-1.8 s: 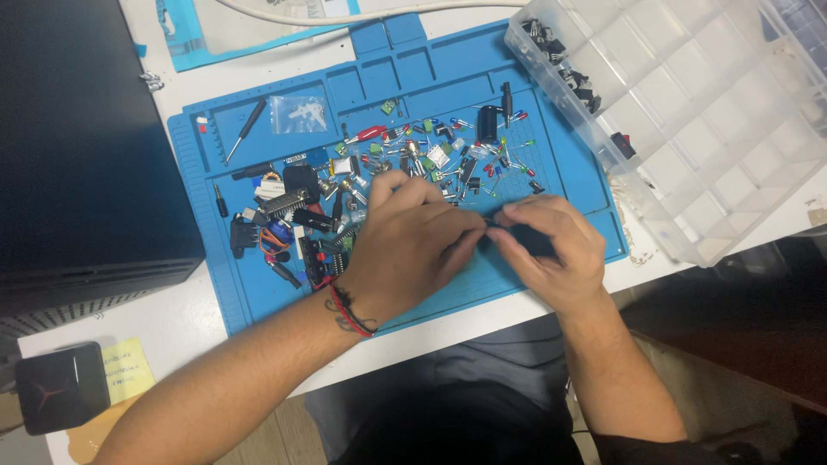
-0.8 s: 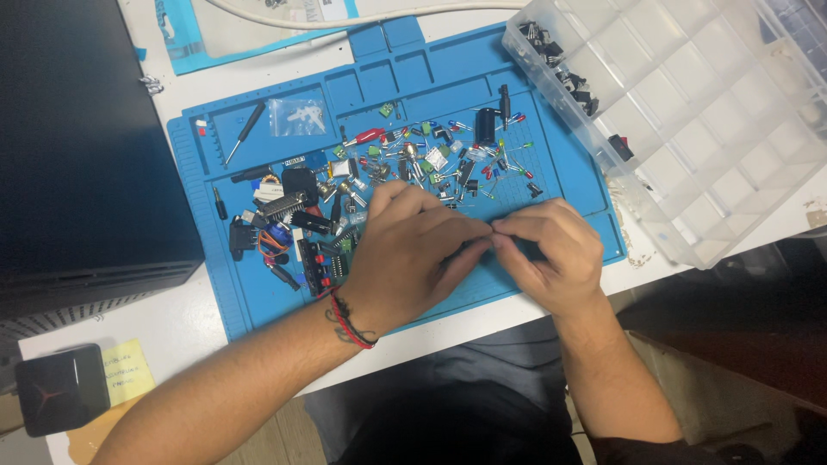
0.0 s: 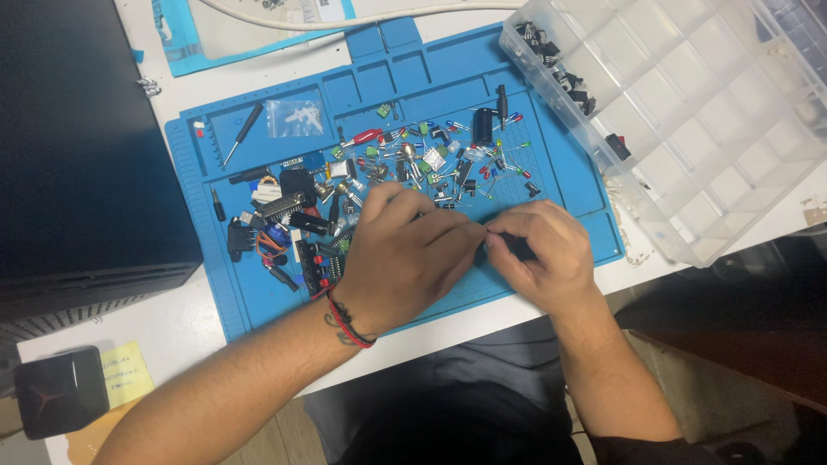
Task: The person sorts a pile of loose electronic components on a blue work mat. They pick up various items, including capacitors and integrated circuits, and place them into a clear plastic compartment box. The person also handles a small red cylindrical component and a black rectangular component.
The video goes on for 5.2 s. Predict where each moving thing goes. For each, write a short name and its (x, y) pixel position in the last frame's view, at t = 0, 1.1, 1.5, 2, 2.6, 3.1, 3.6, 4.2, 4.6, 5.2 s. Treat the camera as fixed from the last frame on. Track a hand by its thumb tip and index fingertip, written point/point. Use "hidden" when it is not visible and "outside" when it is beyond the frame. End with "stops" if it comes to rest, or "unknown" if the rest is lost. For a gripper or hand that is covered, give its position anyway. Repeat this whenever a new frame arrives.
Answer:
small blue LED with wire leads: (486, 230) (484, 234) (488, 237) (483, 235) (483, 227) (486, 233) (480, 236) (486, 238) (488, 239) (491, 247)
left hand: (476, 231)/(474, 236) (478, 238)/(475, 243) (481, 241)/(480, 241) (472, 228)/(460, 241) (479, 237)/(479, 210) (473, 234)/(486, 233) (482, 246)/(483, 235) (476, 240)/(481, 241) (475, 240)/(481, 246) (483, 250)/(487, 256)
right hand: (489, 231)/(494, 228) (490, 235)/(497, 227) (493, 233)/(499, 231) (486, 232)/(497, 227) (492, 230)/(492, 221) (494, 232)/(510, 214) (500, 229)/(501, 226) (497, 235)/(494, 236) (496, 238)/(496, 240) (502, 246)/(503, 248)

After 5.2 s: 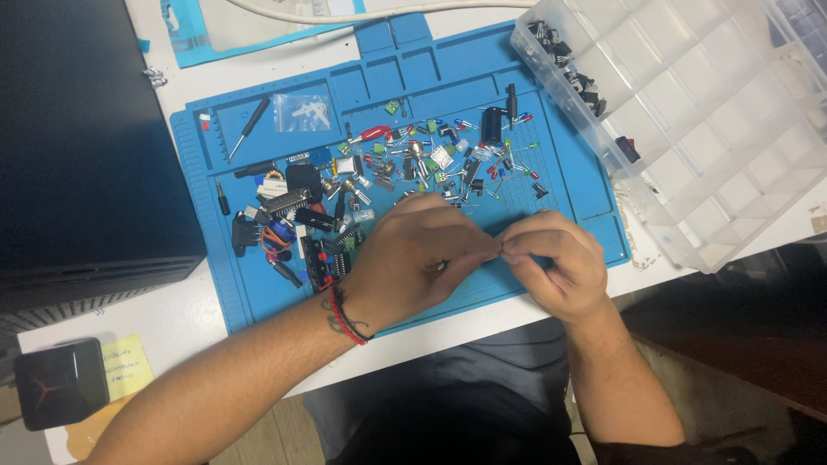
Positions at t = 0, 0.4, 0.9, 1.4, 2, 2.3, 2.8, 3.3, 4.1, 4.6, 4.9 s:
left hand: (493, 251)/(496, 258) (493, 254)/(498, 261) (490, 253)/(488, 254) (493, 252)/(493, 259) (483, 235)/(477, 254) (479, 227)/(479, 243) (483, 231)/(492, 234) (494, 240)/(484, 236) (471, 228)/(469, 254) stops
right hand: (511, 248)/(511, 250) (514, 250)/(514, 252) (503, 255)/(510, 250) (509, 249)/(511, 249) (498, 249)/(503, 249) (499, 238)/(514, 239) (507, 231)/(516, 227) (503, 232)/(505, 234) stops

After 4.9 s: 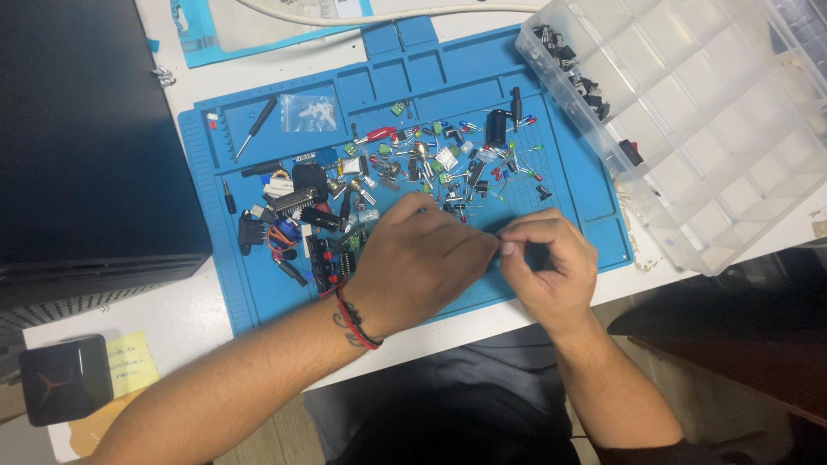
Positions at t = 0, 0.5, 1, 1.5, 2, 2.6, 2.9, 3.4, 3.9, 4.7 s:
small blue LED with wire leads: (500, 239) (505, 238) (502, 235) (503, 244) (505, 242) (509, 246) (508, 248) (506, 253) (509, 254) (515, 237)
left hand: (480, 230)/(475, 259) (491, 236)/(478, 255) (495, 241)/(497, 235) (504, 252)/(494, 249) (502, 253)/(500, 250) (498, 250)/(495, 263) (501, 255)/(500, 257) (500, 251)/(499, 257) (500, 254)/(499, 261) (504, 259)/(498, 238)
right hand: (506, 237)/(508, 239) (507, 236)/(513, 233) (510, 236)/(510, 233) (509, 240)/(510, 244) (514, 237)/(512, 240) (518, 241)/(511, 246) (514, 249)/(514, 244) (506, 257)/(512, 251) (513, 257)/(514, 256) (534, 235)/(527, 234)

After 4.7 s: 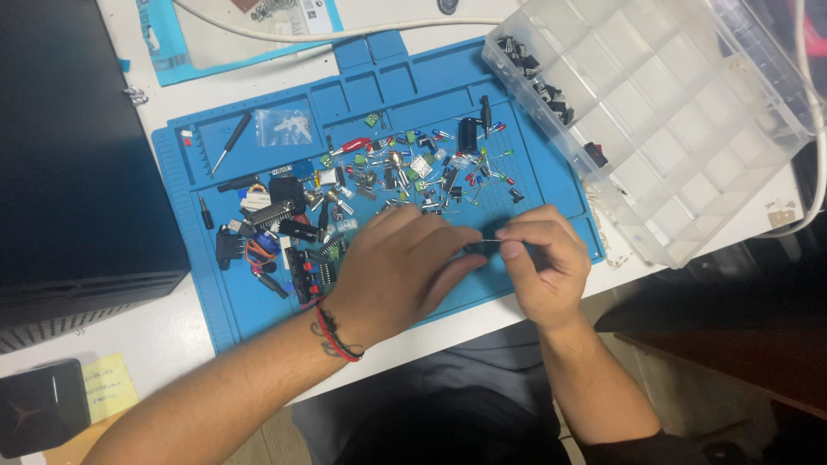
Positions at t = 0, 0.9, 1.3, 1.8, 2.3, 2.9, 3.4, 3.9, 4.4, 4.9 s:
small blue LED with wire leads: (491, 240) (659, 235) (717, 243) hidden hidden hidden hidden hidden hidden hidden
left hand: (480, 261)/(473, 241) (487, 299)/(435, 306) (481, 285)/(436, 294) (490, 355)/(441, 335) (488, 377)/(439, 345) (436, 235)/(420, 225) (421, 218)/(410, 217) (422, 213)/(416, 211) (431, 222)/(427, 209) (425, 214)/(425, 206)
right hand: (508, 237)/(502, 236) (690, 241)/(690, 248) (748, 248)/(742, 256) (665, 247)/(674, 238) (450, 224)/(441, 207) (441, 215)/(448, 210) (439, 211)/(443, 210) (436, 214)/(444, 210) (434, 205)/(441, 200) (439, 209)/(448, 210)

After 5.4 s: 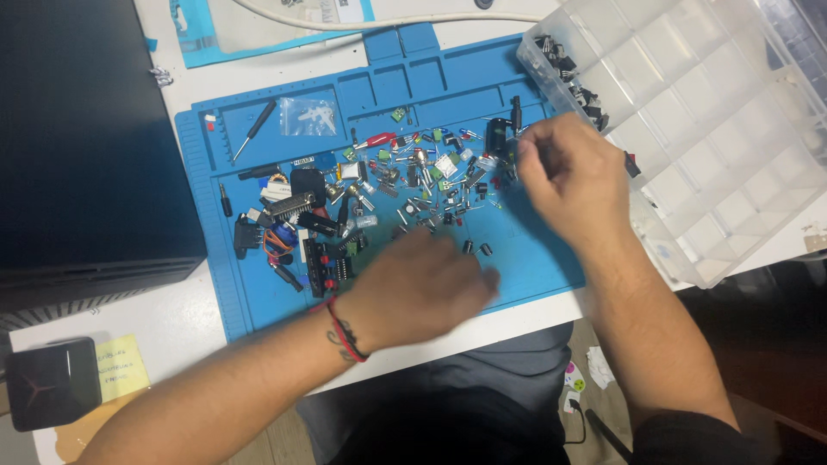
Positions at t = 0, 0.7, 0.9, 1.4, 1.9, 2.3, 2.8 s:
small LED with thin wire leads: hidden (497, 190) (497, 190) (498, 189) (494, 189) (479, 189) (471, 214)
left hand: (488, 283)/(483, 285) (488, 312)/(473, 306) (489, 306)/(473, 301) (489, 285)/(470, 276) (484, 266)/(476, 253) (466, 246)/(470, 196) (455, 222)/(458, 210)
right hand: (524, 142)/(526, 143) (510, 191)/(505, 184) (512, 191)/(505, 180) (509, 182)/(512, 181) (505, 183)/(511, 179) (495, 188)/(497, 189) (473, 216)/(473, 198)

